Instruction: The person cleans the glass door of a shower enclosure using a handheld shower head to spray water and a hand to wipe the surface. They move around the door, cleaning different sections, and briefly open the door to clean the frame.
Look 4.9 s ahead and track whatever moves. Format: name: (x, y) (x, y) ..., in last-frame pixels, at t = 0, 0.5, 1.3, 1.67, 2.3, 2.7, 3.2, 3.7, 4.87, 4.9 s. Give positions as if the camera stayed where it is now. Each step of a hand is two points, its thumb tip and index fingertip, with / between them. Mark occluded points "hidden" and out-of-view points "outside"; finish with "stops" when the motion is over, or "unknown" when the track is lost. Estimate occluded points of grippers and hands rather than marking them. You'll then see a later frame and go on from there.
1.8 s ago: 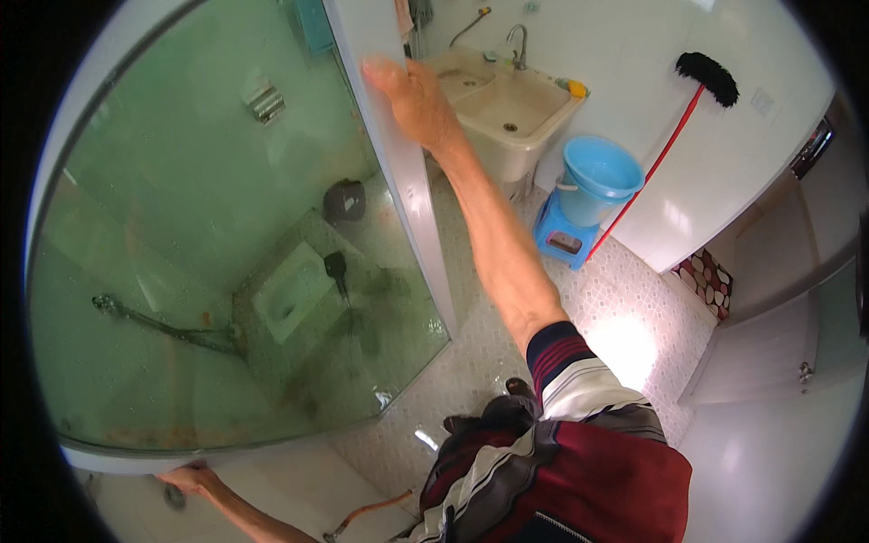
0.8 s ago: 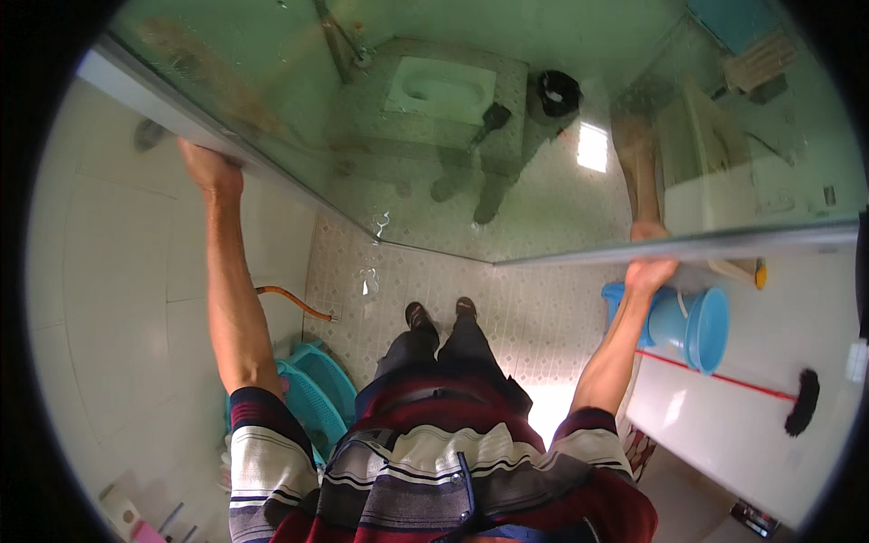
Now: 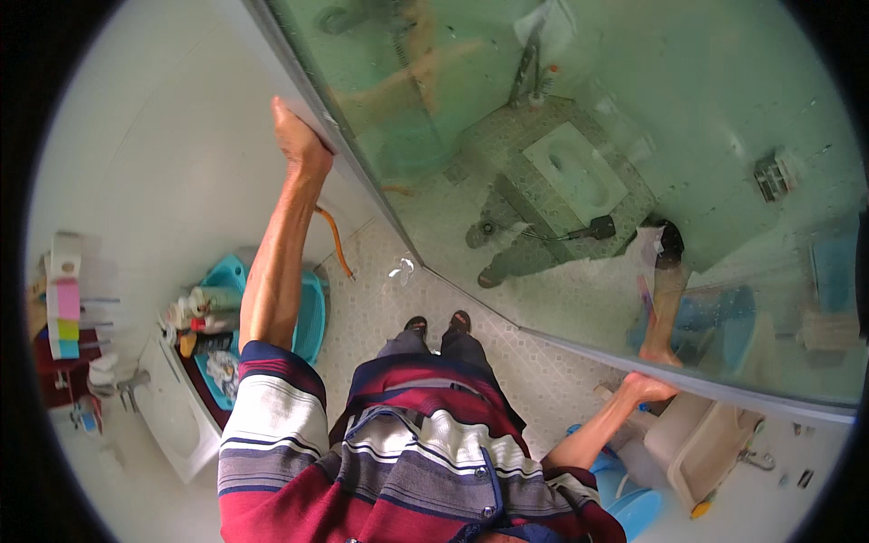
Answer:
green glass panel with silver frame: (591, 163) (449, 197) (230, 174) (262, 134) (263, 119) (267, 116) (274, 125) (249, 120) (262, 161) (257, 163)
left hand: (277, 99)/(312, 85) (147, 301)/(164, 286) (149, 412)/(144, 382) (149, 370)/(148, 343) (133, 333)/(140, 312) (134, 313)/(143, 296) (127, 314)/(135, 298) (127, 335)/(132, 315) (132, 357)/(144, 330) (129, 352)/(142, 324)
right hand: (688, 371)/(668, 363) (702, 288)/(676, 287) (605, 180)/(587, 170) (567, 157)/(548, 141) (532, 128)/(505, 132) (526, 123)/(504, 117) (528, 120)/(508, 151) (505, 127)/(491, 125) (523, 115)/(504, 121) (531, 111)/(510, 115)

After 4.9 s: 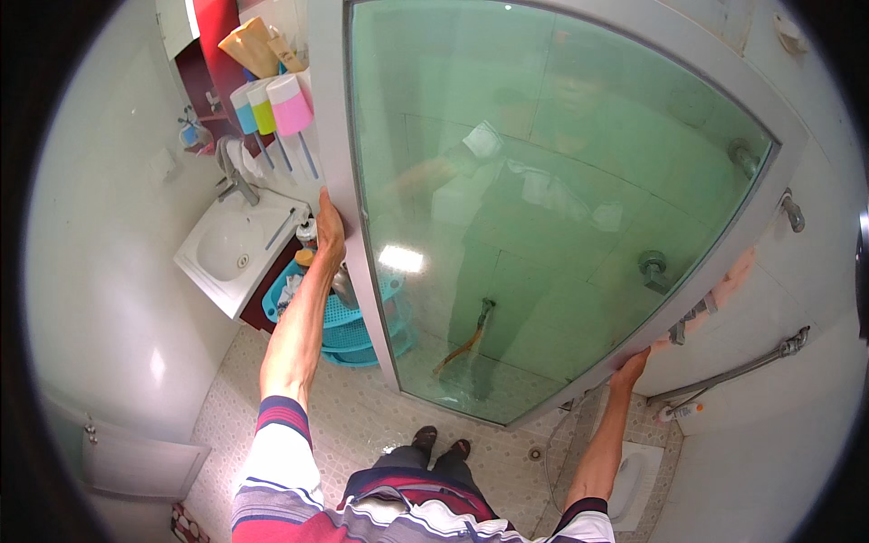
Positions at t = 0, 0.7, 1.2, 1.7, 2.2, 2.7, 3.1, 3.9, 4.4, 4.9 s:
green glass panel with silver frame: (519, 231) (524, 238) (512, 274) stops
white patterned cloth: (300, 299) (300, 299) (300, 299) (300, 299) (300, 299) (300, 299) (300, 299) (305, 299) (287, 299) (273, 232)
left hand: (321, 189)/(340, 193) (310, 191)/(328, 192) (317, 260)/(320, 265) (346, 444)/(346, 451) (336, 466)/(336, 473) (331, 498)/(333, 505) (326, 470)/(324, 471) (301, 314)/(307, 326) (281, 318)/(283, 319) (264, 252)/(269, 252)
right hand: (654, 347)/(641, 341) (660, 338)/(644, 332) (654, 360)/(638, 353) (554, 466)/(549, 476) (505, 466)/(502, 475) (485, 494)/(484, 498) (478, 462)/(478, 466) (441, 465)/(443, 469) (430, 457)/(431, 461) (431, 449)/(432, 454)

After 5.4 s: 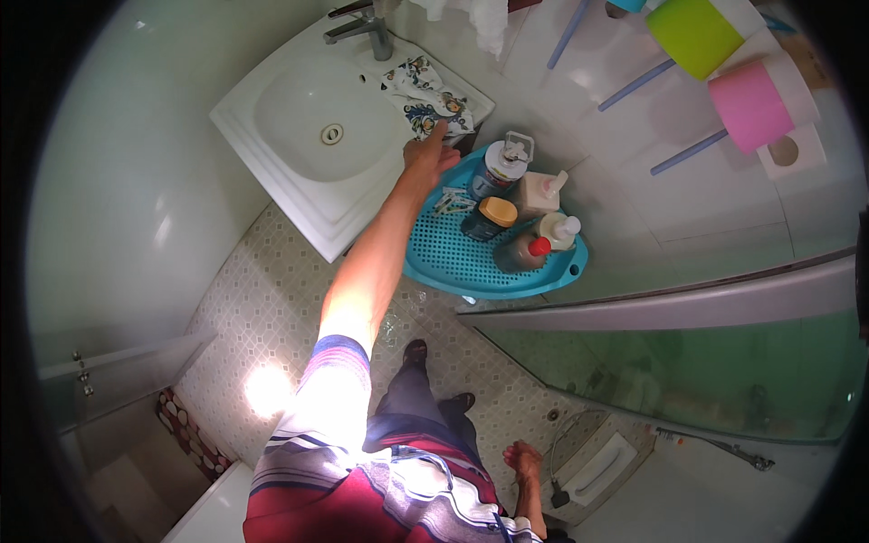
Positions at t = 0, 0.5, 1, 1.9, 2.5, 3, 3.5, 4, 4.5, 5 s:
left hand: (445, 122)/(445, 141) (434, 149)/(424, 150) (383, 336)/(380, 342) (423, 418)/(416, 421) (434, 413)/(430, 415) (366, 417)/(359, 421) (404, 431)/(398, 429) (438, 426)/(427, 420) (491, 409)/(483, 404) (497, 425)/(490, 417)
right hand: (519, 442)/(514, 444) (513, 444)/(508, 446) (506, 452)/(500, 456) (508, 513)/(503, 512) (499, 506)/(493, 505) (494, 473)/(488, 470) (470, 504)/(464, 501) (470, 497)/(463, 493) (511, 494)/(507, 490) (553, 484)/(543, 484)

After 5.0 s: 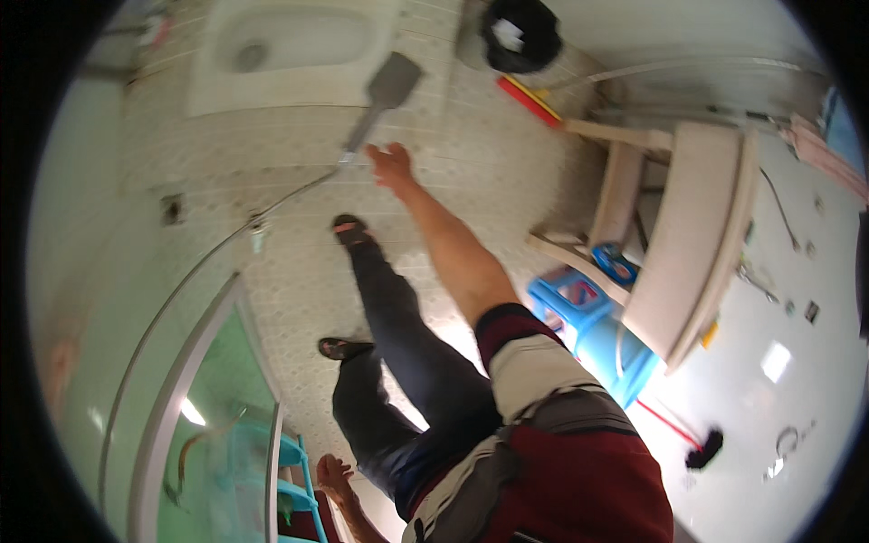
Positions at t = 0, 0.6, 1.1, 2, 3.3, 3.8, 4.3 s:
left hand: (331, 457)/(330, 455) (307, 456)/(314, 460) (302, 444)/(303, 443) unknown
right hand: (364, 146)/(378, 152) (364, 120)/(387, 130) (370, 120)/(384, 123) unknown

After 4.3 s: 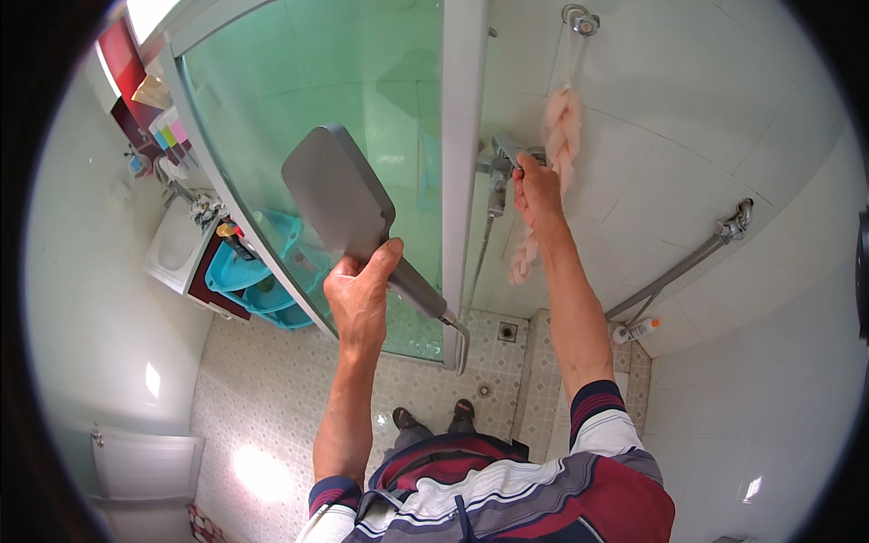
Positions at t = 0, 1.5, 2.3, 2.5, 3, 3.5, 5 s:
gray handheld shower head: (345, 200) (352, 184) (357, 156) (361, 134) (311, 133) (296, 73) outside
left hand: (391, 244)/(389, 247) (396, 227)/(393, 230) (405, 204)/(402, 210) (409, 187)/(406, 196) (348, 188)/(352, 189) (326, 127)/(333, 134) outside
right hand: (519, 156)/(519, 177) (518, 151)/(521, 169) (521, 150)/(522, 167) (521, 150)/(523, 168) (521, 144)/(517, 168) (455, 181)/(455, 191) outside/(497, 12)

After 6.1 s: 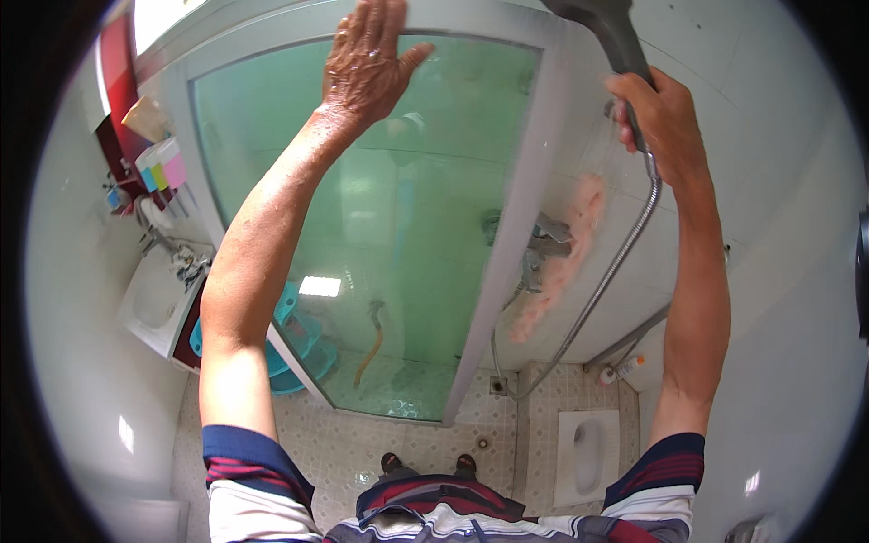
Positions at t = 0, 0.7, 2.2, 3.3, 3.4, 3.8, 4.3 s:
gray handheld shower head: (604, 16) outside outside (310, 41) (276, 47) (218, 40) (258, 0)
left hand: (428, 47)/outside (403, 53)/(370, 7) (311, 4)/(307, 1) (328, 205)/(321, 154) (304, 198)/(301, 150) (215, 133)/(223, 135) (204, 99)/(198, 95)
right hand: (615, 82)/(626, 104) (420, 22)/(450, 34) (427, 43)/(451, 53) (271, 137)/(304, 134) (247, 135)/(282, 131) (221, 121)/(227, 124) (555, 13)/(560, 6)

